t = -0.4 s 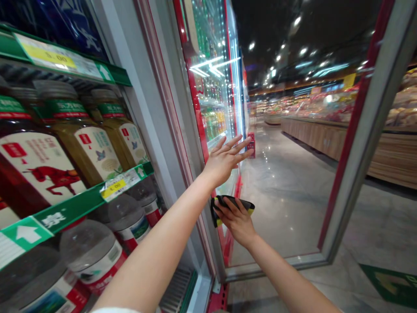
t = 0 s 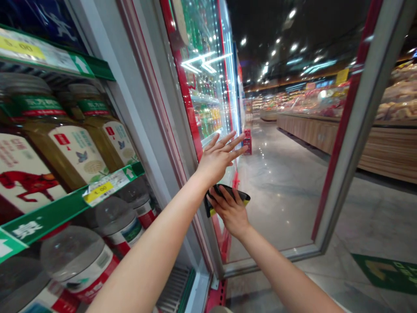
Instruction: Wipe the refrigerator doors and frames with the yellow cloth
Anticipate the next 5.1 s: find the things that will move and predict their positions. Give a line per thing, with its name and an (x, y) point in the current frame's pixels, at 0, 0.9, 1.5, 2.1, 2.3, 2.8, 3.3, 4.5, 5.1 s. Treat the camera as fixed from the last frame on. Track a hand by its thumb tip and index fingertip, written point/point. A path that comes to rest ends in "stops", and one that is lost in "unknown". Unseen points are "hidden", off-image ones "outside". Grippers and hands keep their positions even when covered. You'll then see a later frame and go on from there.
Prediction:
yellow and black cloth: (227, 198) (263, 162) (235, 191) (235, 206) (246, 221) (258, 214) (263, 211) (281, 209) (267, 206)
left hand: (229, 160)/(248, 148) (208, 187)/(226, 172) (200, 235)/(211, 214) (208, 245)/(217, 224) (219, 237)/(227, 218) (219, 224)/(229, 209) (221, 223)/(230, 205) (247, 224)/(249, 208) (249, 224)/(252, 211)
right hand: (219, 207)/(208, 198) (261, 173)/(258, 149) (231, 200)/(219, 189) (230, 212)/(218, 204) (242, 227)/(229, 222) (255, 219)/(242, 213) (262, 216)/(249, 211) (275, 217)/(279, 204) (261, 212)/(261, 201)

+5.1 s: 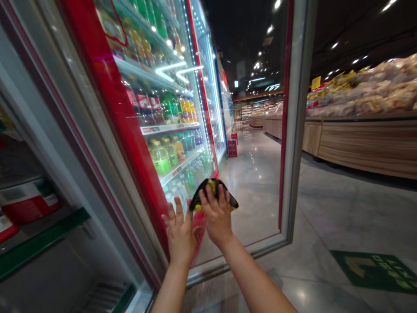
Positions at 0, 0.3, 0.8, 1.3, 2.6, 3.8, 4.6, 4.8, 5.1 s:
yellow and black cloth: (213, 194) (264, 174) (246, 184) (272, 176) (258, 208) (185, 227) (217, 203) (218, 196) (219, 234)
left hand: (195, 221)/(190, 201) (196, 220)/(190, 200) (200, 219)/(191, 196) (216, 221)/(218, 199) (196, 233)/(211, 205) (146, 242)/(156, 215) (143, 238)/(161, 217) (146, 237)/(164, 215) (157, 235)/(177, 212)
right hand: (207, 203)/(202, 187) (260, 188)/(264, 167) (246, 197)/(240, 177) (268, 191)/(269, 168) (252, 218)/(255, 199) (178, 239)/(163, 233) (216, 217)/(201, 197) (216, 206)/(205, 182) (215, 242)/(200, 234)

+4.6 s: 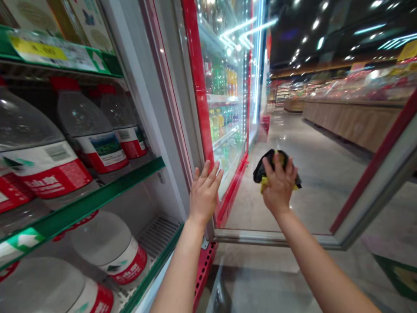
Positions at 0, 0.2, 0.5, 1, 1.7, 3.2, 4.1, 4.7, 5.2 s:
yellow and black cloth: (276, 170) (281, 162) (265, 200) (243, 218) (238, 200) (288, 203) hidden hidden (313, 205)
left hand: (209, 184)/(225, 170) (210, 184)/(227, 169) (218, 186)/(237, 170) (222, 186)/(240, 170) (225, 186)/(240, 169) (242, 188)/(253, 164) (261, 196)/(272, 180) stops
right hand: (269, 183)/(262, 161) (273, 173)/(271, 146) (259, 206)/(247, 196) (236, 225)/(227, 224) (229, 212)/(220, 210) (280, 208)/(293, 198) unknown

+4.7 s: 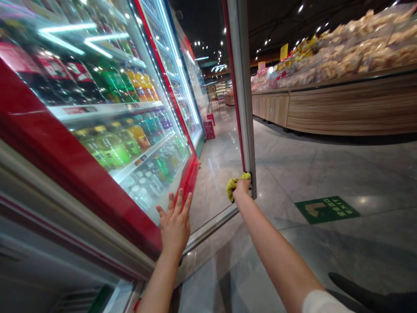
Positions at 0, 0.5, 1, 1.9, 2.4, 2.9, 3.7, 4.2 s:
yellow and black cloth: hidden (242, 197) (229, 189) (209, 210) (181, 252) (190, 257) (179, 266) (231, 218)
left hand: (184, 214)/(190, 193) (184, 215)/(190, 196) (179, 223)/(189, 198) (147, 230)/(153, 203) (147, 228)/(153, 202) (149, 226)/(153, 200) (146, 226)/(153, 199) (155, 221)/(155, 195)

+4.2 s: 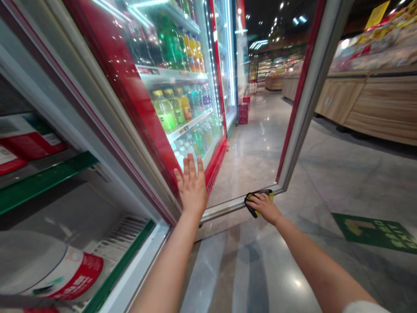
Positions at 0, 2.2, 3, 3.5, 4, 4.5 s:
yellow and black cloth: (258, 201) hidden (295, 173) (309, 161) (324, 136) (348, 94)
left hand: (198, 180)/(202, 157) (233, 194)/(246, 180) (237, 193)/(245, 178) (236, 194)/(246, 179) (251, 190)/(262, 175) (282, 164)/(302, 148)

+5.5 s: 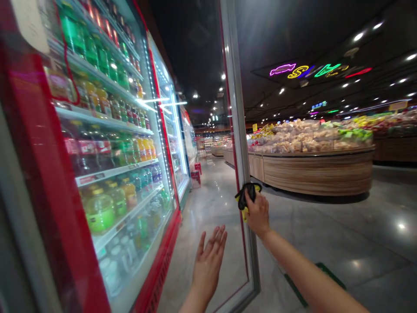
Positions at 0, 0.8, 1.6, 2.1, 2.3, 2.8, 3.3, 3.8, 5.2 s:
yellow and black cloth: (248, 197) (220, 132) (180, 199) (126, 196) (152, 164) (126, 231) (185, 274) (202, 298) (227, 247)
left hand: (216, 251)/(226, 233) (207, 251)/(216, 234) (167, 265)/(174, 242) (142, 286)/(139, 260) (136, 297)/(133, 270) (132, 305)/(128, 277) outside/(102, 302) outside/(149, 292) (187, 303)/(186, 274)
right hand: (248, 203)/(241, 187) (217, 143)/(214, 124) (180, 208)/(163, 205) (124, 206)/(100, 199) (147, 181)/(130, 169) (127, 245)/(97, 248) (181, 288)/(162, 284) (202, 305)/outside (229, 260)/(222, 237)

